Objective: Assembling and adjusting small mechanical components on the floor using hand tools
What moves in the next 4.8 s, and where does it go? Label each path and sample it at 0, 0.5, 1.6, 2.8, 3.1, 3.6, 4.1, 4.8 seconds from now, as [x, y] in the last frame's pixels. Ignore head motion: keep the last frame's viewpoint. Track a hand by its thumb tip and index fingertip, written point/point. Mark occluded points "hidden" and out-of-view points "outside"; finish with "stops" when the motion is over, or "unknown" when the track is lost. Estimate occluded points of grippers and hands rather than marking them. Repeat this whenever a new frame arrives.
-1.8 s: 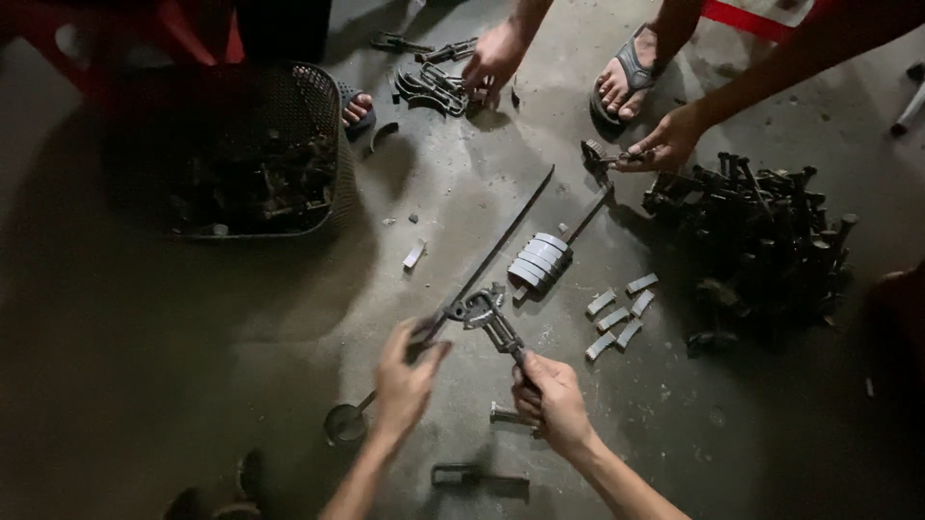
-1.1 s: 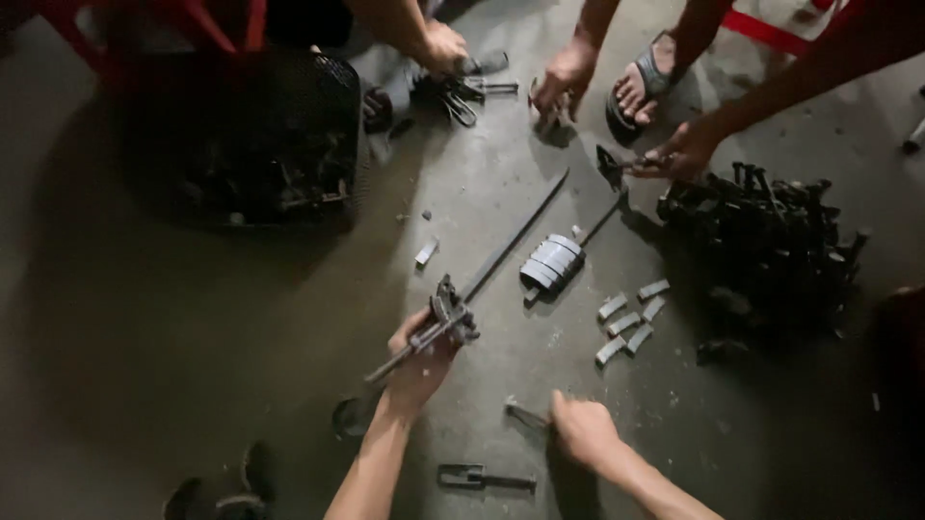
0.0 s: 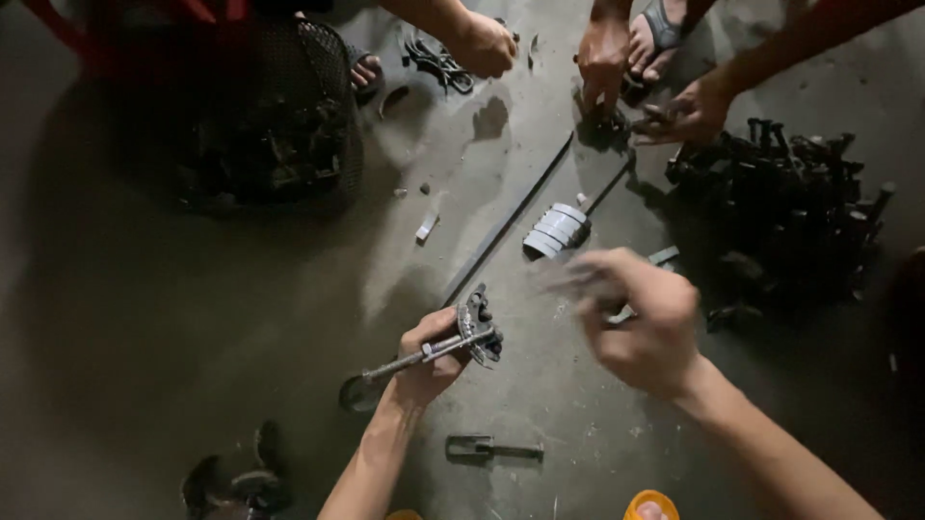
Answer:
curved brake shoe with attached screw clamp: [471, 332] [467, 313] [462, 341] [472, 320] [440, 332] [442, 339] [476, 346] [474, 321]
metal screw clamp with wide frame: [575, 282] [529, 366] [527, 324] [522, 358] [534, 339] [512, 394] [516, 394] [522, 394]
dark screw clamp with narrow loop: [491, 449] [491, 449] [491, 449] [491, 449] [491, 449] [508, 430] [538, 396] [513, 344]
left hand: [457, 319]/[479, 322] [468, 306]/[470, 303] [445, 324]/[455, 323] [462, 332]/[463, 311] [452, 348]/[447, 328] [459, 345]/[451, 326] [477, 374]/[475, 355] [486, 329]/[481, 315]
right hand: [575, 288]/[562, 274] [519, 353]/[522, 370] [547, 316]/[530, 295] [508, 384]/[506, 393] [518, 353]/[532, 351] [519, 399]/[503, 372] [536, 423]/[486, 405] [514, 376]/[500, 368]

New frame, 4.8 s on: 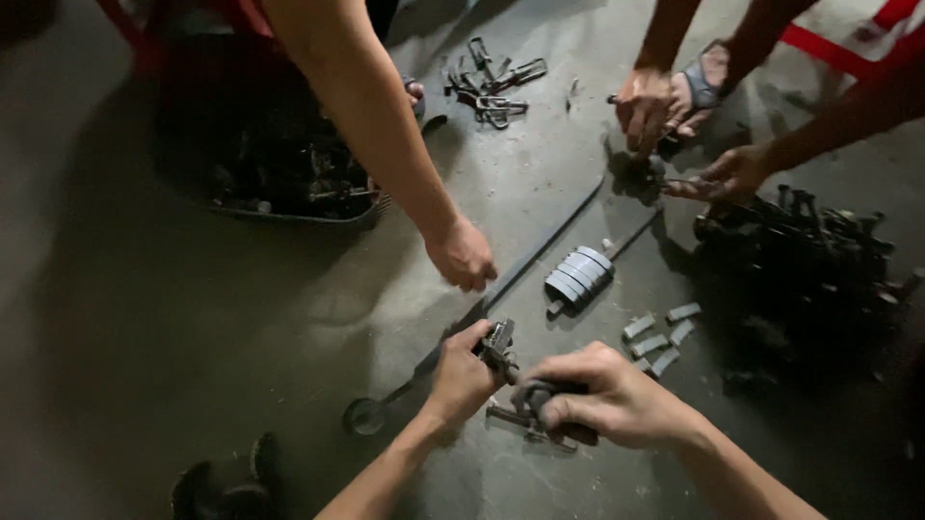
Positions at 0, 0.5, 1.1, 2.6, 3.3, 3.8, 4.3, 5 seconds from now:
curved brake shoe with attached screw clamp: [496, 350] [479, 325] [272, 226] hidden hidden hidden hidden hidden
dark screw clamp with narrow loop: [549, 396] [551, 360] [472, 469] hidden [499, 476] stops
screw clamp with round-headed bolt: hidden hidden hidden [558, 190] [550, 286] [480, 273] [471, 265] [529, 291]
dark curved brake shoe: hidden hidden hidden hidden [538, 322] [465, 310] [475, 301] [509, 325]
long white curved brake lining: hidden hidden hidden hidden hidden [572, 287] [534, 304] [504, 306]
left hand: [507, 359]/[503, 344] [483, 330]/[483, 314] [285, 256]/[274, 243] [371, 212]/[354, 219] [530, 314]/[532, 321] [468, 306]/[470, 299] [467, 308]/[477, 279] [490, 310]/[504, 299]
right hand: [539, 421]/[525, 409] [540, 340]/[528, 333] [482, 475]/[468, 456] [550, 186]/[557, 179] [565, 274]/[565, 248] [576, 312]/[594, 299] [545, 342]/[552, 334] [526, 298]/[528, 278]

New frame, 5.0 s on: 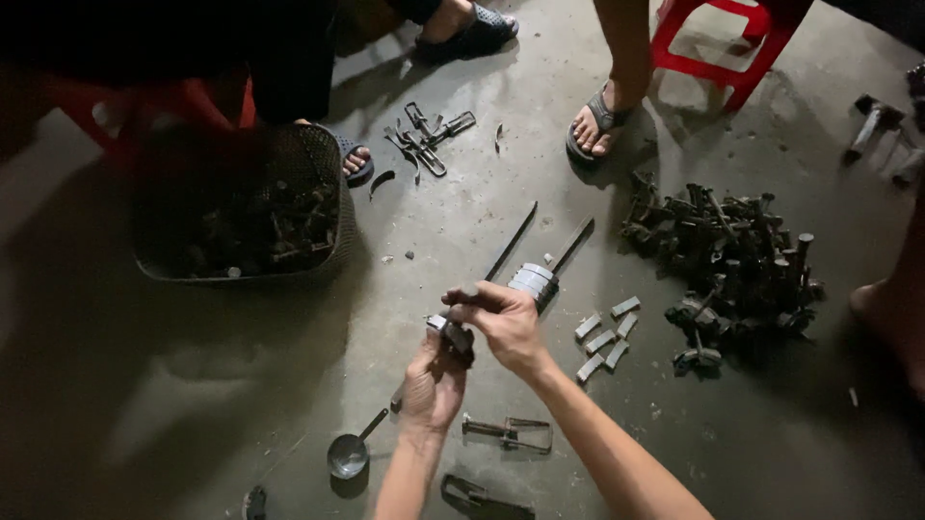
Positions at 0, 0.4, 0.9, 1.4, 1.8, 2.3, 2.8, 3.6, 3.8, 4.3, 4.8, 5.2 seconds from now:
screw clamp with round-headed bolt: [461, 309] [457, 318] [447, 316] [444, 318] [448, 310] [479, 330] [490, 336] [455, 327] [418, 316] [367, 271] [372, 268] [375, 261]
dark curved brake shoe: [452, 345] [458, 349] [436, 347] [432, 351] [428, 345] [436, 346] [441, 348] [436, 357] [389, 341] [330, 253] [340, 249] [348, 245]
long white curved brake lining: [447, 329] [462, 340] [432, 335] [429, 339] [418, 330] [425, 335] [434, 334] [379, 283] [368, 273] [343, 250] [343, 248] hidden
short brake lining piece: hidden hidden hidden hidden [457, 348] [444, 336] [452, 339] [389, 287] [376, 276] [347, 252] [353, 250] [359, 247]
dark curved metal strip: [380, 179] [380, 179] [380, 179] [380, 179] [380, 179] [380, 179] [380, 179] [380, 179] [380, 179] [380, 179] [380, 179] [392, 206]
left hand: [433, 334]/[446, 323] [432, 331]/[453, 324] [414, 330]/[430, 328] [412, 336]/[428, 327] [408, 339]/[421, 321] [433, 352]/[440, 327] [446, 349]/[450, 332] [420, 343]/[431, 337] [389, 328]/[398, 326] [348, 262]/[352, 261] [355, 264]/[359, 251] [362, 259]/[363, 251]
right hand: [453, 313]/[452, 295] [441, 320]/[447, 318] [566, 307]/[567, 258] [566, 369]/[561, 359] [472, 369]/[485, 370] [464, 366]/[466, 347] [471, 366]/[471, 348] [473, 345]/[482, 296] [487, 395]/[485, 372] [509, 366]/[502, 353] [428, 210]/[407, 188] [407, 205]/[403, 196]

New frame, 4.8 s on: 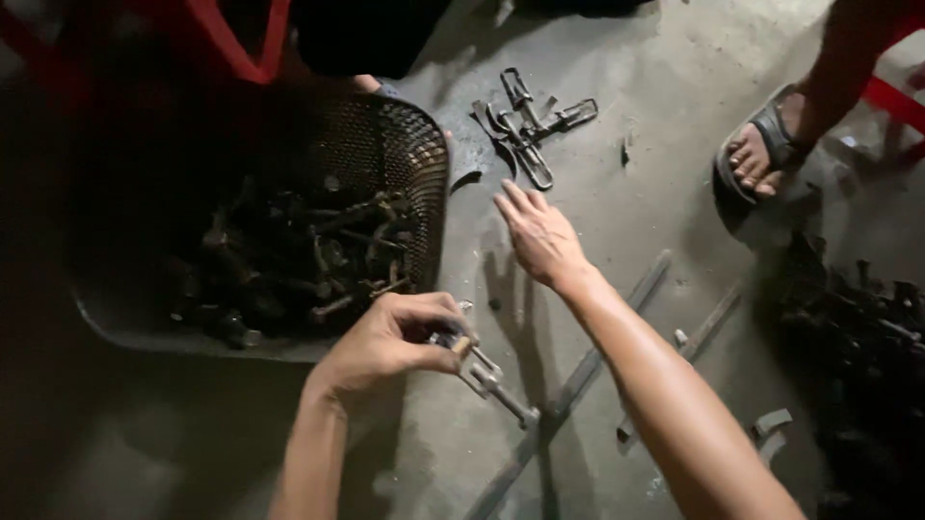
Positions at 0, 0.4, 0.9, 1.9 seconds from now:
screw clamp with round-headed bolt: [491, 384] [496, 371] [468, 328] [584, 496]
dark curved brake shoe: [441, 339] [451, 331] [408, 324] outside
dark curved metal strip: [465, 179] [467, 209] [648, 451] outside
left hand: [464, 371]/[471, 346] [476, 363]/[474, 344] [423, 321]/[436, 299] outside/[557, 511]
right hand: [525, 231]/[501, 197] [485, 208]/[482, 195] [623, 451]/[634, 441] outside

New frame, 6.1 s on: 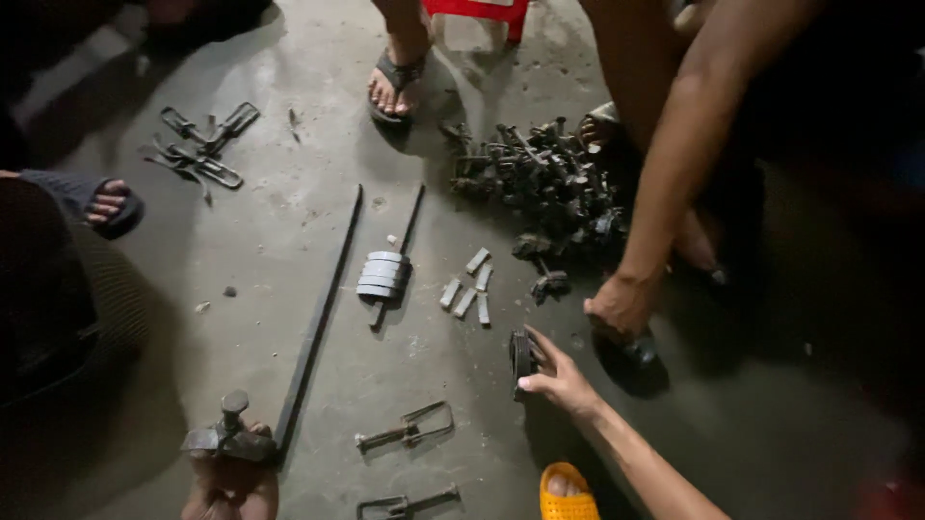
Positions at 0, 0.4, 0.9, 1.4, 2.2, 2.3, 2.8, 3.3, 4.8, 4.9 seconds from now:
screw clamp with round-headed bolt: hidden hidden hidden [240, 430] [251, 435] [243, 429] [288, 392] [251, 407] [280, 394] [279, 398]
dark curved brake shoe: hidden hidden hidden [243, 458] [245, 462] [243, 457] [281, 431] [276, 428] [263, 413] [258, 418]
black round brake drum: [520, 364] [640, 384] [680, 327] [602, 371] stops
black round brake drum: [630, 355] [630, 355] [630, 355] [547, 366] [505, 396] [576, 390] hidden hidden hidden hidden
right hand: [517, 393]/[525, 330] [625, 418]/[644, 374] [648, 336]/[677, 342] [576, 373]/[574, 369] [542, 393]/[539, 401] [604, 393]/[597, 408] [504, 409]/[501, 406] [197, 444]/[218, 422] [296, 402]/[299, 375] [290, 396]/[308, 380]

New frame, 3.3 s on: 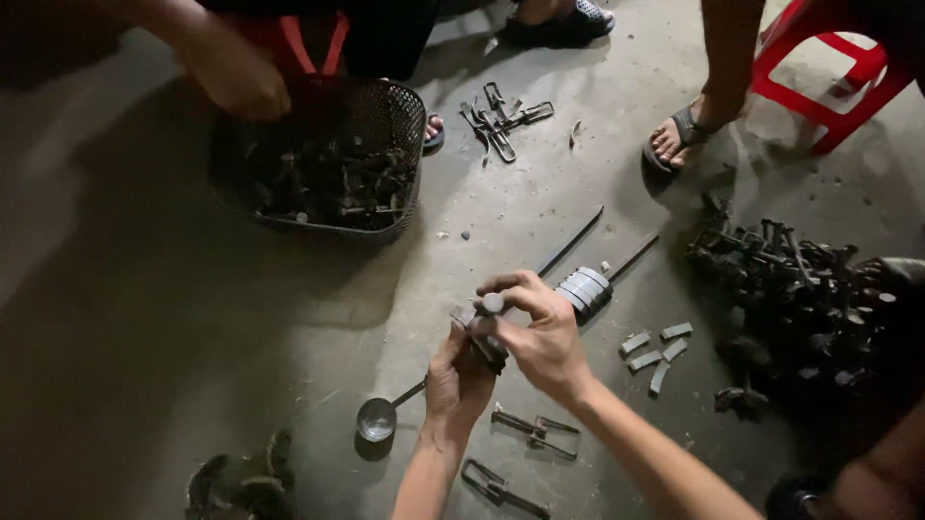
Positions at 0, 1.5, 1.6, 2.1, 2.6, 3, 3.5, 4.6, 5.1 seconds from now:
screw clamp with round-headed bolt: [487, 316] [501, 321] [501, 323] [499, 329] [501, 336] [511, 348] [527, 353] [538, 330] [545, 333]
dark curved brake shoe: [478, 344] [468, 328] [468, 329] [465, 331] [466, 327] [478, 330] [499, 332] [517, 321] [523, 323]
left hand: [453, 321]/[473, 322] [461, 316]/[473, 315] [463, 316]/[476, 317] [470, 317]/[477, 324] [486, 326]/[484, 324] [499, 336]/[497, 332] [523, 366]/[513, 319] [508, 355]/[513, 292] [484, 362]/[476, 318]
right hand: [468, 317]/[482, 311] [526, 333]/[537, 315] [525, 326]/[540, 323] [526, 329]/[539, 330] [521, 348]/[526, 331] [525, 356]/[527, 365] [549, 359]/[545, 371] [562, 365]/[554, 351] [563, 367]/[555, 353]

